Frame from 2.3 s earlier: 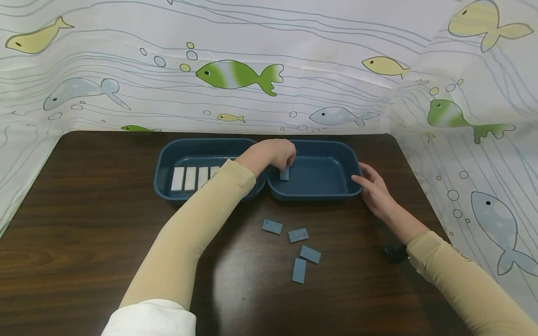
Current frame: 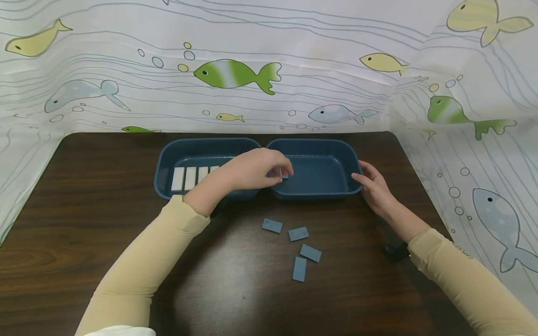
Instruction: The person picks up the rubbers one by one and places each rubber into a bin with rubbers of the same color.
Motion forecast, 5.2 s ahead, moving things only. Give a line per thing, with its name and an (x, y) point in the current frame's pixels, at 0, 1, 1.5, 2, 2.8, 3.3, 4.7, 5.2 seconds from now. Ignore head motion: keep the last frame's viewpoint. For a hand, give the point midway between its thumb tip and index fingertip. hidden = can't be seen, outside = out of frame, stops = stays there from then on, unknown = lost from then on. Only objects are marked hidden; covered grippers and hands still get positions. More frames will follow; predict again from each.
blue rectangular rubber: (272, 226) (272, 226) (273, 225) (273, 225) (272, 227) (272, 229) (275, 230) (285, 213)
left hand: (282, 179) (270, 220) (268, 226) (265, 226) (264, 229) (263, 230) (266, 229) (279, 210)

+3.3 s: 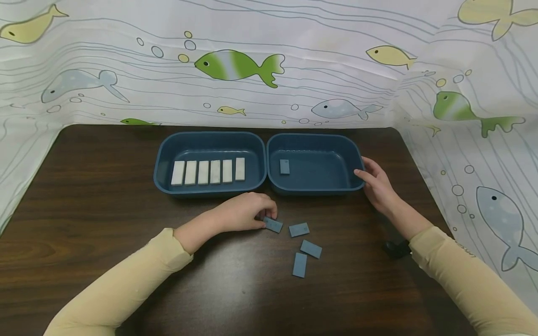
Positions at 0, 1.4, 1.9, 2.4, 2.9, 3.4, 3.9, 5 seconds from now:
blue rectangular rubber: (273, 225) (277, 226) (288, 209) (293, 175) (295, 163) (295, 161) (296, 167) (296, 166)
left hand: (264, 226) (267, 225) (280, 206) (287, 169) (292, 157) (292, 154) (295, 160) (295, 161)

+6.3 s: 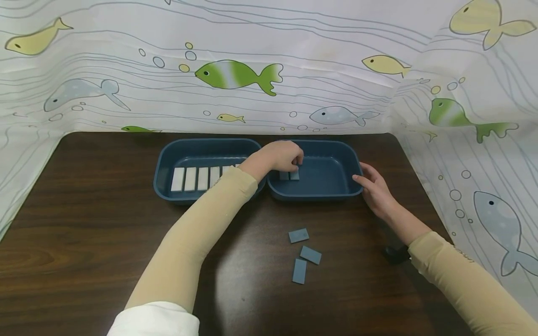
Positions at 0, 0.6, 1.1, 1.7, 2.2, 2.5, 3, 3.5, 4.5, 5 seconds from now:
left hand: (295, 167) (299, 169) (303, 183) (309, 210) (310, 225) (307, 233) (303, 234) (301, 236) stops

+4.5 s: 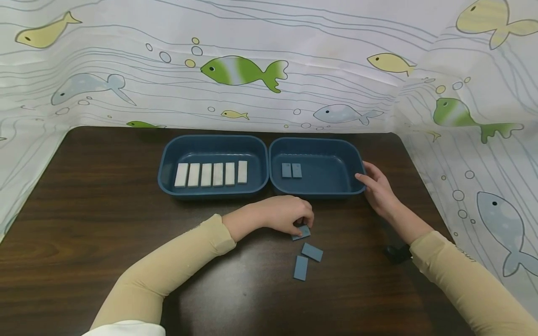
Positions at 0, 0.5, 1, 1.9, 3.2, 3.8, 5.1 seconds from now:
blue rectangular rubber: (301, 233) (301, 232) (299, 233) (302, 222) (317, 168) (314, 167) (308, 170)
left hand: (302, 234) (301, 234) (301, 235) (303, 219) (313, 162) (312, 159) (307, 163)

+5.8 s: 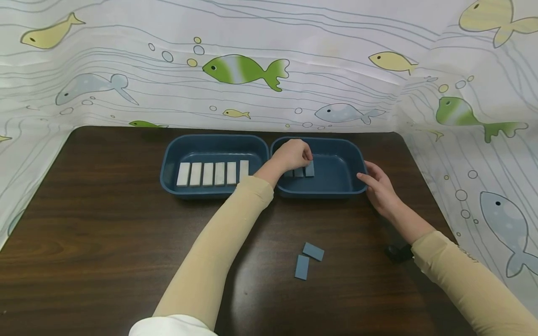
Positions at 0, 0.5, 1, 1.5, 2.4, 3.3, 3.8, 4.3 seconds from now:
left hand: (306, 162) (306, 163) (305, 163) (305, 164) (309, 162) (313, 160) (317, 168) (320, 186)

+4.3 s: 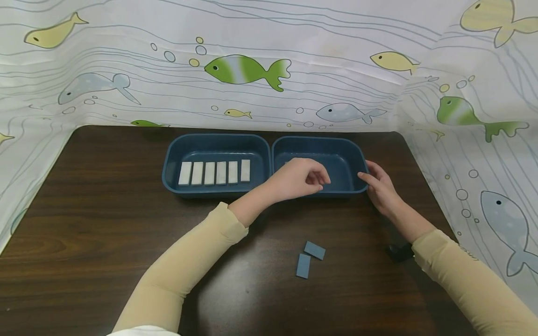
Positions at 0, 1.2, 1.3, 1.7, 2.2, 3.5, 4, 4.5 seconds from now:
left hand: (321, 185) (325, 224) (324, 227) (320, 234) (319, 242) (320, 257) stops

